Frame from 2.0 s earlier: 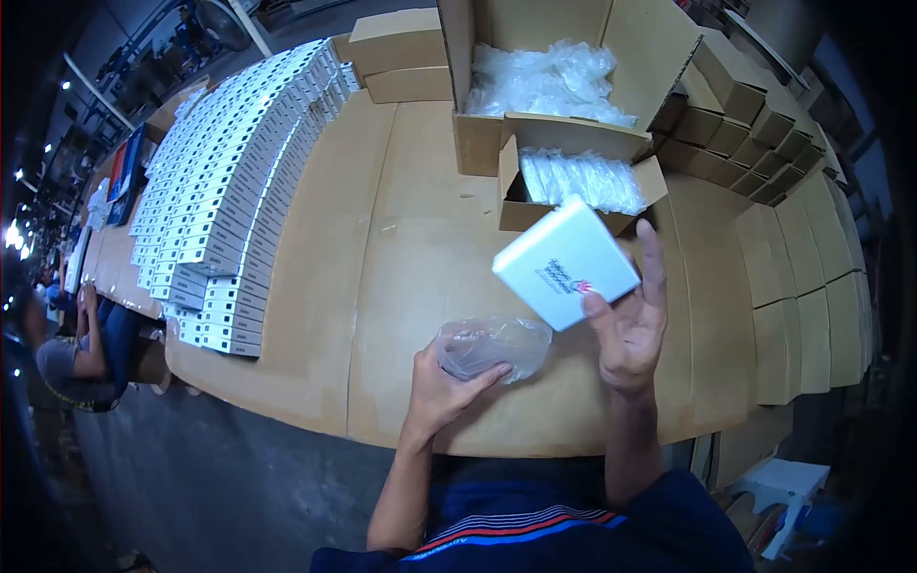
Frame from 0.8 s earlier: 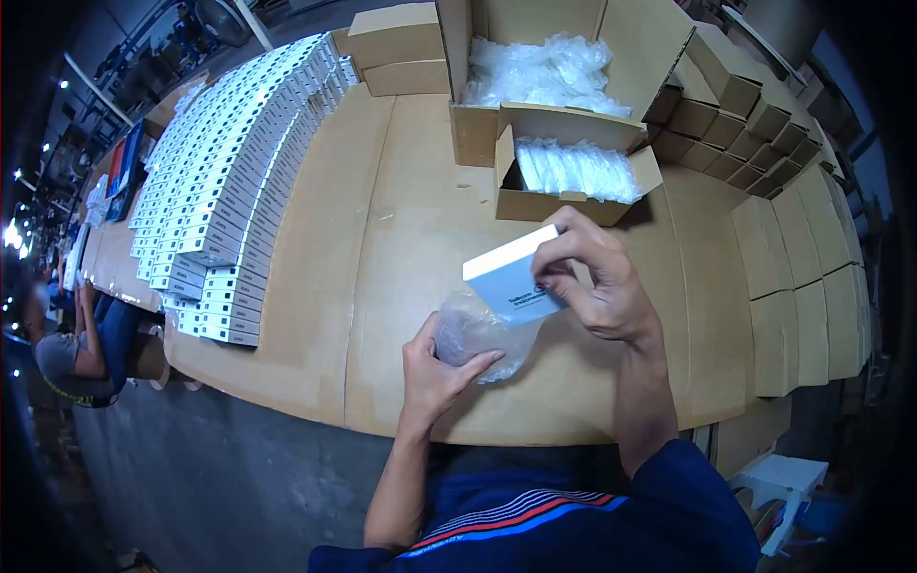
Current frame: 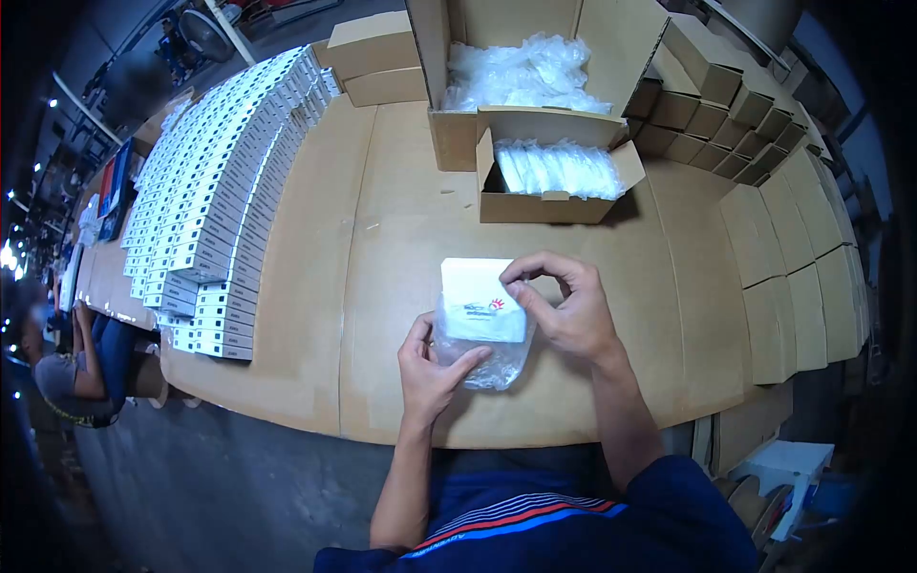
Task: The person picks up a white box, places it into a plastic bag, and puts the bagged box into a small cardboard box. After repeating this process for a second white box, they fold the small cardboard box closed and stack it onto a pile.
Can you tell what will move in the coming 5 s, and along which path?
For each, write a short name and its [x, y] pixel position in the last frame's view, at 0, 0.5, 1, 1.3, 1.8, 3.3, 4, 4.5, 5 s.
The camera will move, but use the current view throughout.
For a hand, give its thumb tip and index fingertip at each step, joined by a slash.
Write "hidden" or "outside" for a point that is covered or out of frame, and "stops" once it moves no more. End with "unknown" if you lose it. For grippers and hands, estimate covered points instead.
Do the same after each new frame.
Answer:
white box with logo: [481, 301] [447, 309] [461, 324] [469, 324] [469, 326] [526, 156] [485, 158] [492, 166] [492, 166]
clear plastic bag: [483, 342] [454, 339] [459, 321] [467, 316] [467, 320] [524, 148] [486, 156] [493, 163] [493, 163]
left hand: [489, 352]/[457, 314] [409, 329]/[430, 310] [403, 327]/[416, 298] [421, 322]/[432, 292] [424, 315]/[442, 314] [483, 214]/[474, 181] [468, 217]/[473, 184] [463, 244]/[459, 187] [232, 305]/[206, 278]
right hand: [510, 287]/[504, 277] [492, 323]/[491, 296] [505, 309]/[501, 295] [481, 343]/[483, 299] [519, 311]/[513, 304] [537, 181]/[548, 158] [483, 187]/[487, 170] [489, 218]/[488, 170] [272, 267]/[233, 241]

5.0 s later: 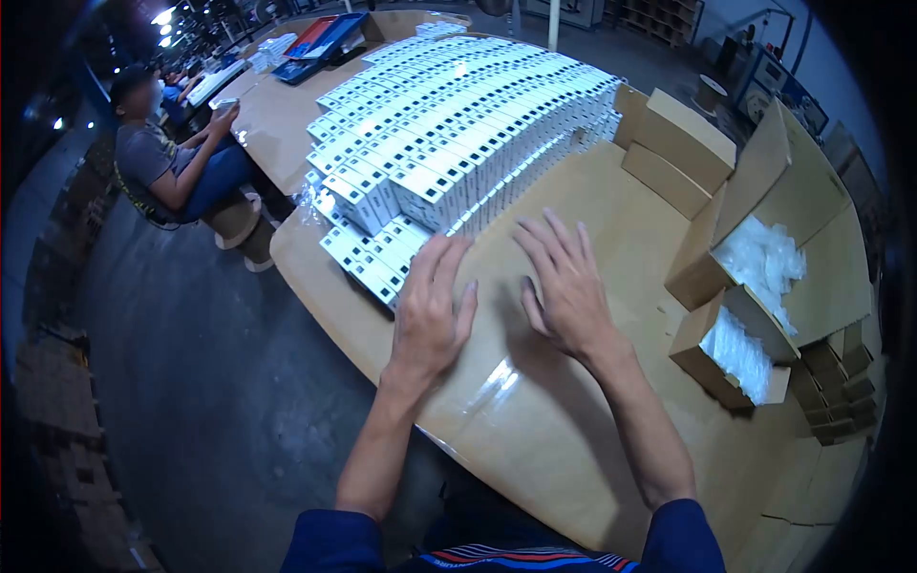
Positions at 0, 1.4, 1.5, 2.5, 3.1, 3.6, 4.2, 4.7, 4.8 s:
white box with logo: [427, 191] [779, 321] [807, 312] [815, 260] [837, 281] [755, 451] [686, 466] stops
clear plastic bag: hidden hidden hidden [779, 236] [810, 250] [694, 450] [620, 483] [651, 474] [650, 476]
left hand: [466, 286]/[467, 244] [726, 344]/[742, 325] [759, 298]/[763, 283] [779, 231]/[772, 221] [819, 249]/[800, 248] [698, 403]/[691, 391] [596, 445]/[593, 439] [643, 471]/[657, 470] [647, 468]/[655, 469]
right hand: [532, 283]/[519, 232] [747, 345]/[742, 333] [786, 337]/[781, 326] [794, 270]/[794, 269] [806, 286]/[805, 281] [724, 460]/[709, 465] [638, 481]/[653, 467] [647, 479]/[649, 475] [643, 483]/[647, 482]

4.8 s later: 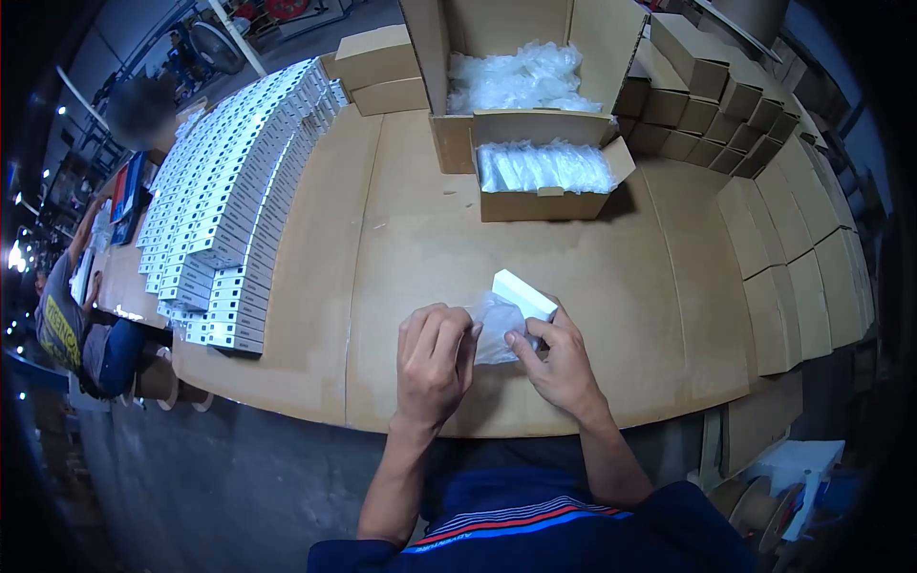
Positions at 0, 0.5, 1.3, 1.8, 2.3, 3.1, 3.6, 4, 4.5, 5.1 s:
white box with logo: [523, 301] [524, 316] [536, 301] [543, 290] [541, 289] [492, 281] [487, 249] [490, 256] [490, 288] [479, 302]
clear plastic bag: [497, 329] [485, 355] [477, 324] [473, 339] [476, 351] [475, 344] [480, 342] [481, 347] stops
left hand: [472, 324]/[469, 321] [481, 325]/[457, 331] [468, 329]/[464, 326] [484, 352]/[463, 329] [485, 357]/[466, 337] [482, 350]/[460, 328] [488, 357]/[466, 329] stops
right hand: [508, 340]/[519, 337] [516, 352]/[518, 349] [513, 340]/[519, 334] [543, 320]/[542, 304] [555, 309]/[572, 277] [528, 307]/[507, 299] [504, 260]/[516, 231] [506, 279]/[513, 268] [517, 308]/[511, 302] [506, 309]/[486, 306]

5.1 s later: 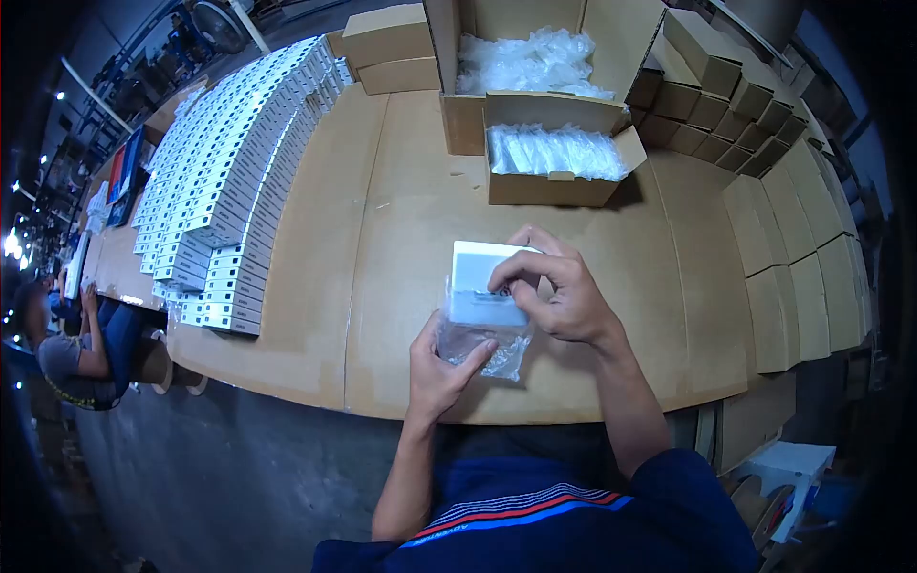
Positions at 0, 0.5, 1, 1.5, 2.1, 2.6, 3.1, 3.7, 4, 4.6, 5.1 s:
white box with logo: [491, 284] [464, 283] [474, 300] [477, 313] [478, 314] [483, 319] [500, 248] [519, 142] [509, 129] [508, 144] [510, 154]
clear plastic bag: [484, 334] [469, 325] [472, 297] [477, 310] [475, 305] [480, 318] [497, 248] [520, 139] [510, 126] [510, 142] [511, 152]
left hand: [494, 342]/[475, 310] [431, 309]/[444, 289] [418, 303]/[436, 275] [455, 308]/[468, 293] [437, 298]/[452, 283] [474, 338]/[466, 296] [495, 273]/[482, 219] [530, 193]/[480, 127] [524, 188]/[483, 137] [515, 176]/[484, 131] [532, 190]/[487, 130]
right hand: [518, 292]/[498, 288] [513, 297]/[511, 271] [519, 291]/[518, 270] [498, 318]/[490, 297] [495, 333]/[486, 307] [508, 327]/[503, 302] [534, 264]/[532, 248] [525, 163]/[530, 132] [505, 149]/[508, 123] [491, 167]/[508, 139] [598, 202]/[633, 172]

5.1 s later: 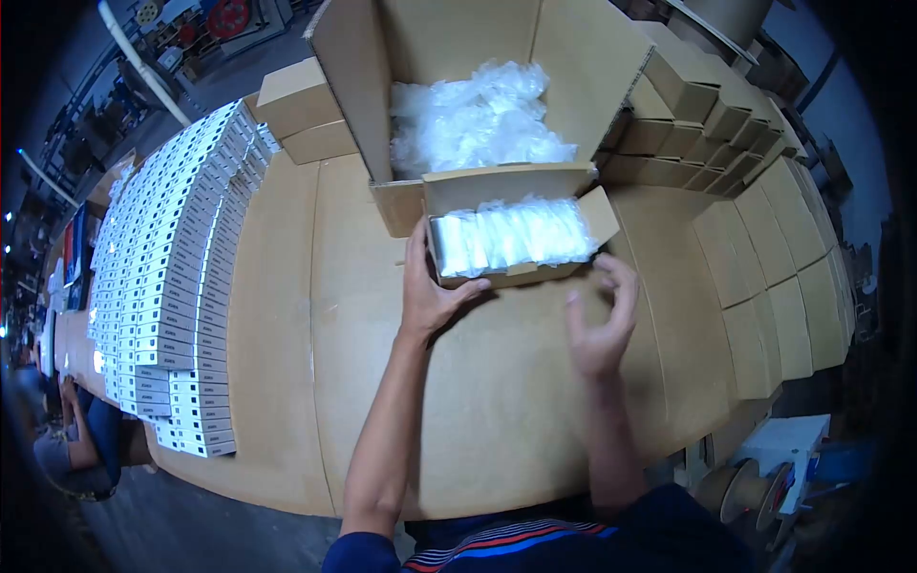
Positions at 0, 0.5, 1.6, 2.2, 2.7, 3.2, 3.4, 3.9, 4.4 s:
white box with logo: [446, 246] [428, 303] hidden hidden hidden hidden hidden hidden hidden
clear plastic bag: [446, 244] [428, 300] hidden hidden hidden hidden hidden hidden hidden
white box with logo: [460, 245] [446, 299] hidden hidden hidden hidden hidden hidden hidden
clear plastic bag: [461, 242] [446, 296] hidden hidden hidden hidden hidden hidden hidden
small brown cardboard box: [516, 242] [493, 288] [485, 354] [485, 357] [483, 354] [478, 345] stops
left hand: [490, 285]/[431, 216] [475, 338]/[399, 270] [463, 407]/[421, 374] [454, 398]/[426, 378] [486, 417]/[480, 384] [463, 394]/[475, 372] [467, 398]/[475, 384] [474, 397]/[466, 394] [474, 397]/[465, 398]
right hand: [566, 297]/[605, 257] [538, 322]/[557, 251] [508, 359]/[551, 313] [506, 412]/[516, 397] [525, 405]/[535, 390] [538, 391]/[543, 350] [512, 395]/[509, 379] [507, 390]/[511, 389] [507, 390]/[516, 393]

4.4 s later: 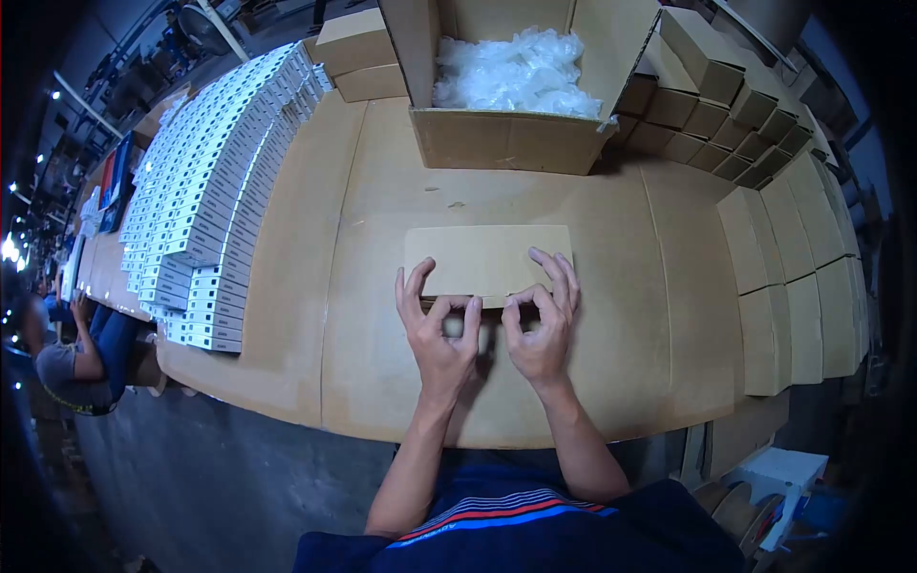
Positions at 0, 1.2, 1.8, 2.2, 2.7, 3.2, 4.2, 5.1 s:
small brown cardboard box: [487, 266] [495, 264] [491, 267] [666, 255] [761, 228] [759, 224] [762, 235] [762, 235]
small brown cardboard box: [705, 54] [705, 54] [705, 54] [705, 54] [705, 54] [705, 54] [699, 35] [665, 210]
left hand: [476, 304]/[467, 304] [486, 300]/[468, 248] [454, 304]/[427, 261] [639, 248]/[643, 209] [765, 224]/[764, 177] [751, 214]/[752, 190] [688, 26]/[681, 48] [609, 149]/[614, 158]
right hand: [509, 305]/[517, 309] [500, 301]/[535, 262] [548, 311]/[589, 233] [689, 316]/[733, 304] [771, 276]/[795, 287] [769, 280]/[786, 285] [715, 64]/[728, 44] [699, 256]/[739, 158]

